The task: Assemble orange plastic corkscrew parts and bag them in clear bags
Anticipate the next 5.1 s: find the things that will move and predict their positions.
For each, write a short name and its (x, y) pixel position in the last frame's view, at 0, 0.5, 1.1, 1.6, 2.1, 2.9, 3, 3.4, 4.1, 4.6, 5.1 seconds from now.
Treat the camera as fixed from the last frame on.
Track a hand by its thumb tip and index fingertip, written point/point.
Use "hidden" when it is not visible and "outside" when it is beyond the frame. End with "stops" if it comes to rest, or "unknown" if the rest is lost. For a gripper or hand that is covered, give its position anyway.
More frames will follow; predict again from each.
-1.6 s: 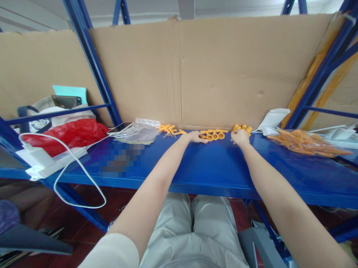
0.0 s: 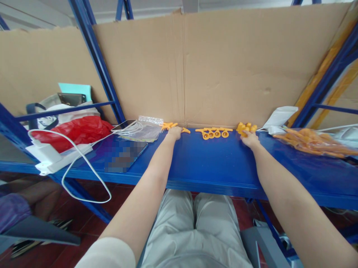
orange T-handle with metal screw: (185, 130) (186, 131) (185, 128) (185, 116) (185, 120) (186, 128) (186, 129) (190, 132) (198, 141) (197, 143) (197, 132)
orange bell-shaped corkscrew sleeve: (242, 130) (241, 130) (239, 125) (237, 126) (234, 126) (230, 127) (230, 127) (228, 127) (227, 128) (225, 128) (218, 128)
left hand: (178, 134)/(183, 131) (179, 135)/(184, 131) (182, 131)/(183, 130) (183, 118)/(183, 113) unknown
right hand: (240, 136)/(241, 131) (238, 133)/(238, 129) (237, 128)/(237, 125) (235, 129)/(235, 124) (232, 129)/(233, 125) (229, 130)/(231, 127) (228, 130)/(231, 127) (227, 131)/(229, 128) (225, 131)/(227, 128) (224, 130)/(227, 128) (218, 132)/(217, 126)

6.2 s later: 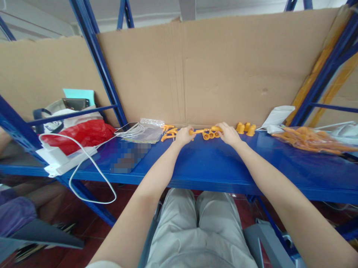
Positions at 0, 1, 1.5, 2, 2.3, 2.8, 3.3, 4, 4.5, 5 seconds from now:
orange bell-shaped corkscrew sleeve: (216, 129) (208, 131) stops
right hand: (218, 131)/(213, 127) (209, 132)/(211, 128) (210, 133)/(211, 133) (211, 133)/(212, 130) (210, 129)/(213, 134) (209, 133)/(213, 132) (210, 127)/(214, 136) (210, 130)/(212, 132) (211, 127)/(215, 136) (210, 130)/(211, 131)

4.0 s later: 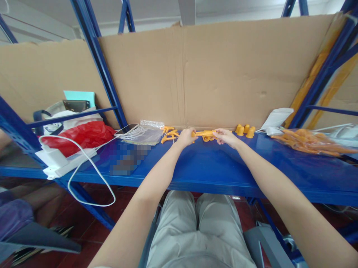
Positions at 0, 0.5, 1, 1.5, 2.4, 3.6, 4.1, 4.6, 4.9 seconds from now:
right hand: (210, 132)/(212, 134) (211, 129)/(215, 138) (210, 132)/(211, 133) (210, 131)/(213, 137) (215, 126)/(213, 134) unknown

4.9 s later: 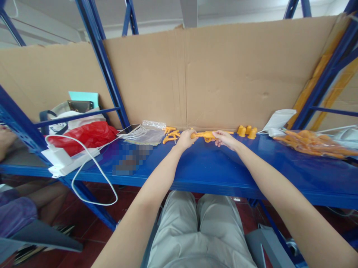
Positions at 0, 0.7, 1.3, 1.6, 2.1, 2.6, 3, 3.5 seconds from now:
orange T-handle with metal screw: (197, 135) (209, 124) (220, 131) stops
orange bell-shaped corkscrew sleeve: (209, 134) (222, 124) (229, 131) (226, 135) stops
left hand: (196, 138)/(197, 136) (196, 140)/(196, 129) (210, 146)/(213, 140) (209, 146)/(211, 141) (207, 144)/(208, 139) (205, 142)/(206, 139) (203, 144)/(204, 139) (198, 142)/(199, 136)
right hand: (210, 133)/(212, 135) (219, 124)/(224, 121) (227, 134)/(225, 128) (225, 137)/(221, 134) (226, 137)/(225, 133) (226, 138)/(224, 134) (228, 142)/(223, 137) (225, 141)/(225, 132)

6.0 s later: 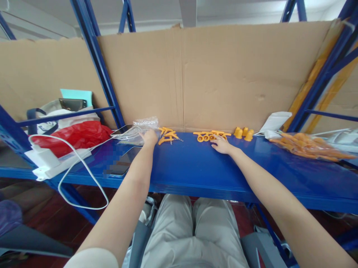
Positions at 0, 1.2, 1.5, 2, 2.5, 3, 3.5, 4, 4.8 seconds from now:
assembled orange corkscrew: (200, 137) (200, 137) (200, 137) (200, 137) (200, 137) (204, 138) (206, 138) (208, 139) (216, 123)
clear plastic bag: (143, 129) (182, 131) (188, 130) (183, 131) (183, 132) (184, 134) (184, 134) (184, 134) (187, 135)
left hand: (154, 135)/(153, 132) (184, 146)/(192, 142) (183, 144)/(192, 141) (181, 142)/(186, 141) (180, 142)/(183, 142) stops
right hand: (211, 145)/(208, 141) (209, 144)/(206, 138) (208, 142)/(206, 137) (209, 142)/(207, 138) (203, 143)/(200, 139) (210, 141)/(205, 140) (211, 140)/(209, 136) (210, 142)/(210, 139) (220, 127)/(219, 122)

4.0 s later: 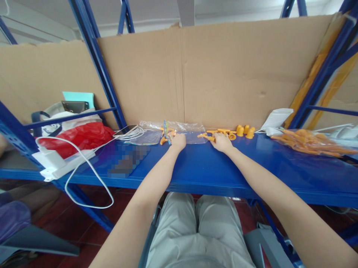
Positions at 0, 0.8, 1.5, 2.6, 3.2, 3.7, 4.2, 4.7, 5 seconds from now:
assembled orange corkscrew: (209, 138) (217, 121) (212, 137) (210, 138) (212, 139) (212, 139) (209, 137) (202, 142) (201, 141)
clear plastic bag: (185, 132) (189, 134) (188, 131) (185, 139) (184, 139) (184, 139) (188, 136) (190, 138) (189, 139)
left hand: (181, 140)/(184, 142) (182, 140)/(185, 143) (184, 141)/(187, 144) (200, 145)/(203, 144) (204, 147)/(199, 148) (205, 145)/(201, 147) (204, 143)/(205, 142) (190, 133)/(190, 132) (176, 133)/(164, 129)
right hand: (211, 140)/(211, 137) (221, 125)/(220, 120) (219, 133)/(215, 130) (214, 135)/(213, 133) (218, 134)/(217, 132) (217, 133)/(216, 133) (210, 135)/(210, 133) (207, 145)/(206, 141) (206, 144)/(204, 140)

